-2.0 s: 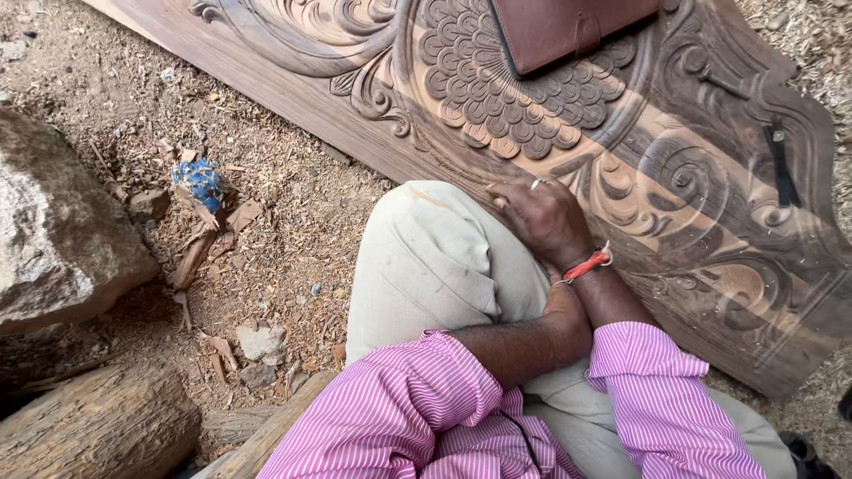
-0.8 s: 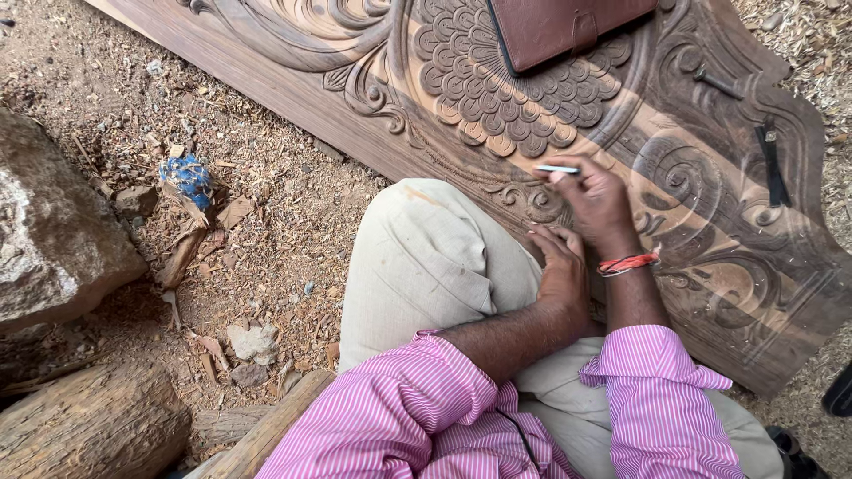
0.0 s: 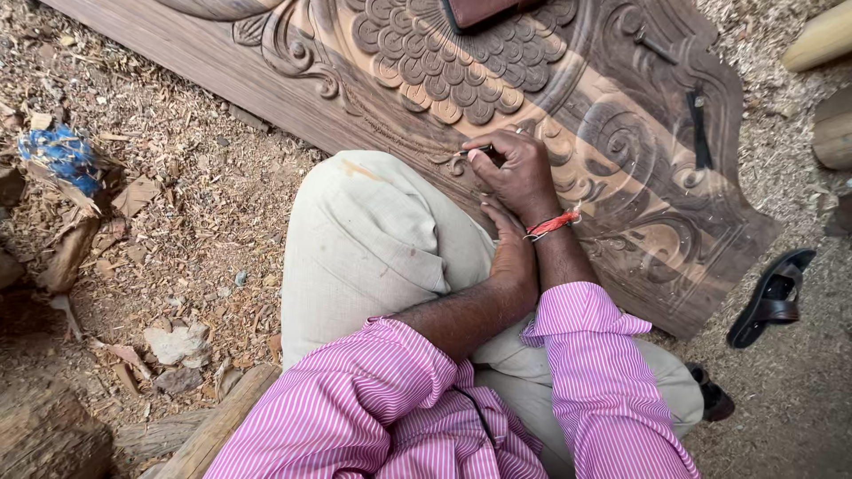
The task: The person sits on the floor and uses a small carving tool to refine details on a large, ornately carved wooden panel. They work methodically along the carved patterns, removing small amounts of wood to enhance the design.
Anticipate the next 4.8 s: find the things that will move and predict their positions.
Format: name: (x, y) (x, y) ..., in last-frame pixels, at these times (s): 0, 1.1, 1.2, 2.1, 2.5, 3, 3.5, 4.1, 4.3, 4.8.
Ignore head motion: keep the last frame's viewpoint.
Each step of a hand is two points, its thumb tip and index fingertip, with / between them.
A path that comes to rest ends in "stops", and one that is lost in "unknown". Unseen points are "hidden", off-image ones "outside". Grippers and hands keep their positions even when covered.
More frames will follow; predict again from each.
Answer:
small metal carving tool: (475, 150) (455, 168) (457, 169) (473, 167) (463, 164) (461, 165) (462, 170) (459, 172) (467, 165) (452, 164)
right hand: (473, 156)/(469, 146) (450, 174)/(447, 161) (451, 173)/(447, 161) (466, 171)/(463, 158) (457, 168)/(454, 156) (455, 167)/(451, 157) (455, 172)/(451, 161) (453, 173)/(451, 165) (458, 167)/(457, 158) (445, 167)/(444, 157)

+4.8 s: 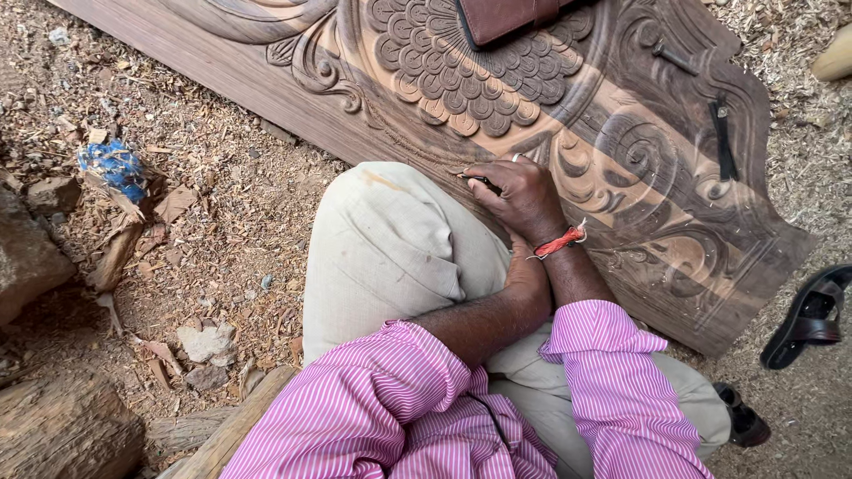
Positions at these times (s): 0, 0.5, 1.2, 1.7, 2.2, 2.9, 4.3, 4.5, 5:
small metal carving tool: (479, 178) (490, 168) (482, 174) (484, 173) (485, 173) (517, 166) (502, 174) (486, 170) (460, 164)
right hand: (472, 181)/(472, 172) (483, 175)/(483, 161) (473, 179)/(474, 167) (475, 177)/(476, 166) (477, 179)/(478, 168) (509, 168)/(506, 163) (494, 177)/(494, 164) (476, 174)/(476, 164) (455, 169)/(454, 158)

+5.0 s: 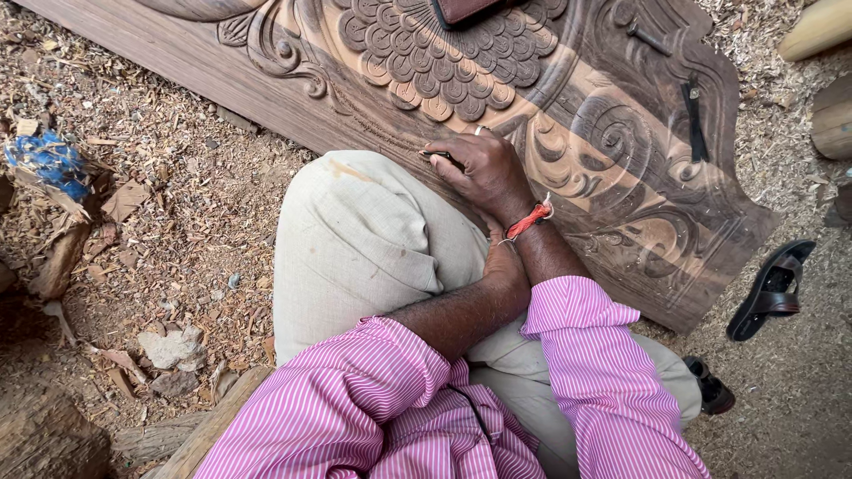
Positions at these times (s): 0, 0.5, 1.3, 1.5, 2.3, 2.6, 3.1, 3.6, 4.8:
small metal carving tool: (439, 154) (474, 158) (569, 194) (557, 196) (541, 199) (542, 202) (537, 198) stops
left hand: (534, 287)/(533, 249) (521, 273)/(513, 228) (522, 270)/(510, 220) (520, 270)/(511, 225) (518, 264)/(512, 219) (512, 261)/(512, 214) (522, 276)/(510, 235) (516, 262)/(514, 214) (519, 263)/(514, 213)
right hand: (434, 160)/(433, 148) (476, 151)/(473, 148) (570, 194)/(563, 187) (559, 199)/(554, 189) (541, 199)/(538, 195) (540, 200)/(538, 194) (533, 199)/(532, 192) stops

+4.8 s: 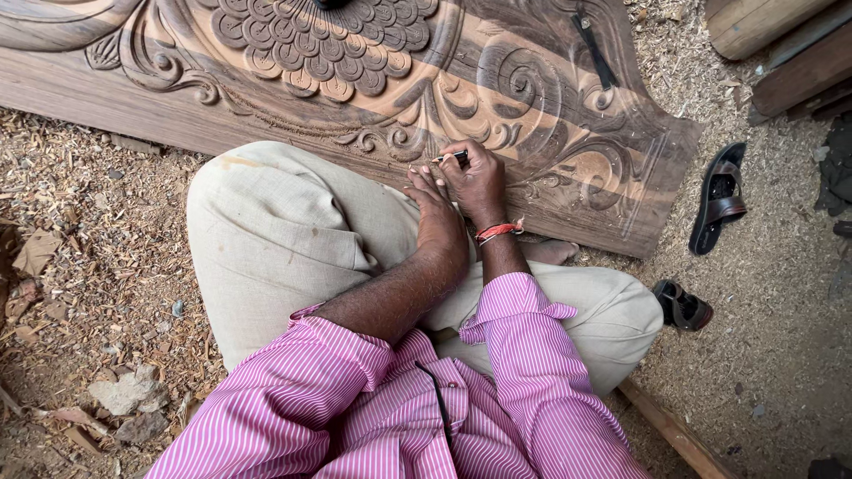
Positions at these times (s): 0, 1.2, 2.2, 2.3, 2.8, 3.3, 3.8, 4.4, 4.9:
small metal carving tool: (451, 156) (456, 156) (451, 153) (448, 150) (438, 150) (447, 157) (453, 155) (458, 152) (452, 116)
left hand: (456, 225)/(439, 176) (457, 226)/(439, 179) (458, 227)/(441, 178) (467, 243)/(443, 203) (439, 227)/(431, 183) (432, 226)/(427, 182) (449, 218)/(427, 180) (452, 221)/(429, 186) (473, 226)/(442, 185)
right hand: (446, 155)/(448, 151) (454, 155)/(453, 150) (445, 154)/(444, 148) (447, 149)/(445, 145) (437, 151)/(436, 144) (439, 158)/(443, 153) (449, 157)/(448, 152) (453, 152)/(454, 144) (456, 120)/(450, 112)

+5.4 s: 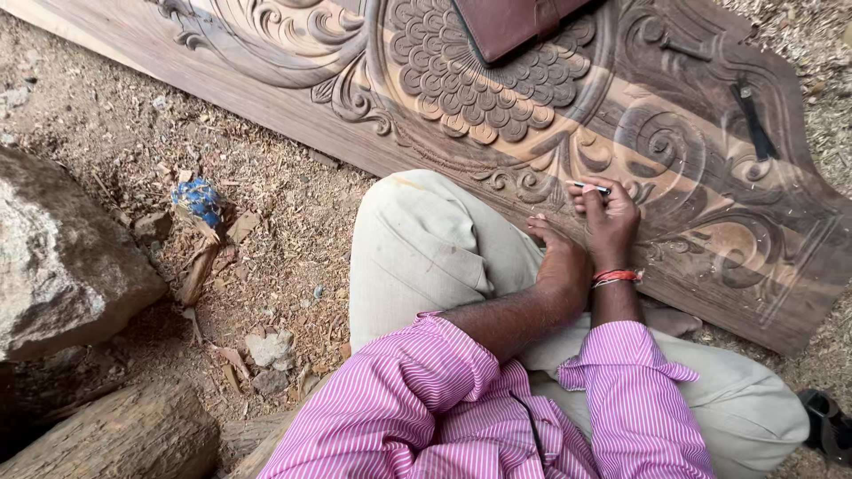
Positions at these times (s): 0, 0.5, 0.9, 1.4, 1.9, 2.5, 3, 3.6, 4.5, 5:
small metal carving tool: (588, 186) (589, 175) (582, 163) (579, 164) (580, 176) (585, 178) (584, 172) (595, 202) (709, 245) (615, 207)
left hand: (574, 277)/(561, 245) (582, 283)/(564, 251) (572, 276)/(557, 241) (575, 281)/(553, 243) (568, 275)/(554, 236) (573, 277)/(554, 239) (579, 277)/(554, 234) (575, 275)/(560, 241) (583, 267)/(577, 224) (584, 270)/(577, 226)
right hand: (588, 185)/(583, 179) (584, 173)/(582, 166) (580, 168)/(579, 157) (576, 166)/(575, 160) (576, 178)/(576, 170) (582, 179)/(581, 170) (580, 173)/(578, 167) (591, 202)/(591, 197) (724, 250)/(722, 251) (610, 206)/(610, 198)

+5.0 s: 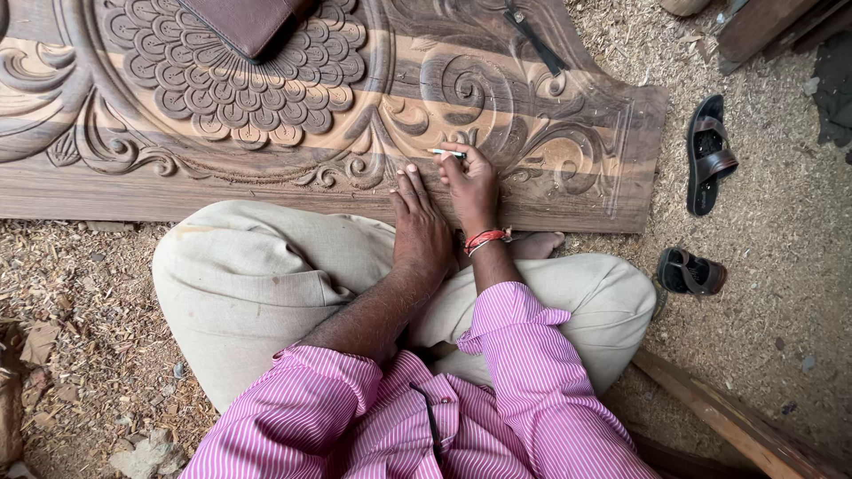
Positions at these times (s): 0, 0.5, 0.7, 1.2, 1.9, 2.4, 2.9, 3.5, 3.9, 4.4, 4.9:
small metal carving tool: (447, 153) (414, 139) (417, 142) (416, 146) (414, 146) (414, 146) (415, 147) (421, 145) (421, 147) (423, 141) (416, 141)
left hand: (443, 225)/(421, 185) (431, 215)/(420, 169) (439, 232)/(418, 187) (437, 234)/(415, 189) (439, 235)/(416, 190) (437, 235)/(415, 188) (437, 232)/(420, 184) (433, 225)/(419, 181) (433, 232)/(415, 184) (403, 176)/(361, 122) (406, 183)/(356, 119)
right hand: (442, 154)/(440, 146) (420, 139)/(413, 133) (416, 146)/(414, 136) (412, 148)/(410, 136) (410, 147)/(408, 137) (411, 149)/(409, 139) (411, 149)/(409, 139) (419, 147)/(417, 138) (418, 149)/(416, 138) (419, 146)/(417, 134) (411, 143)/(410, 133)

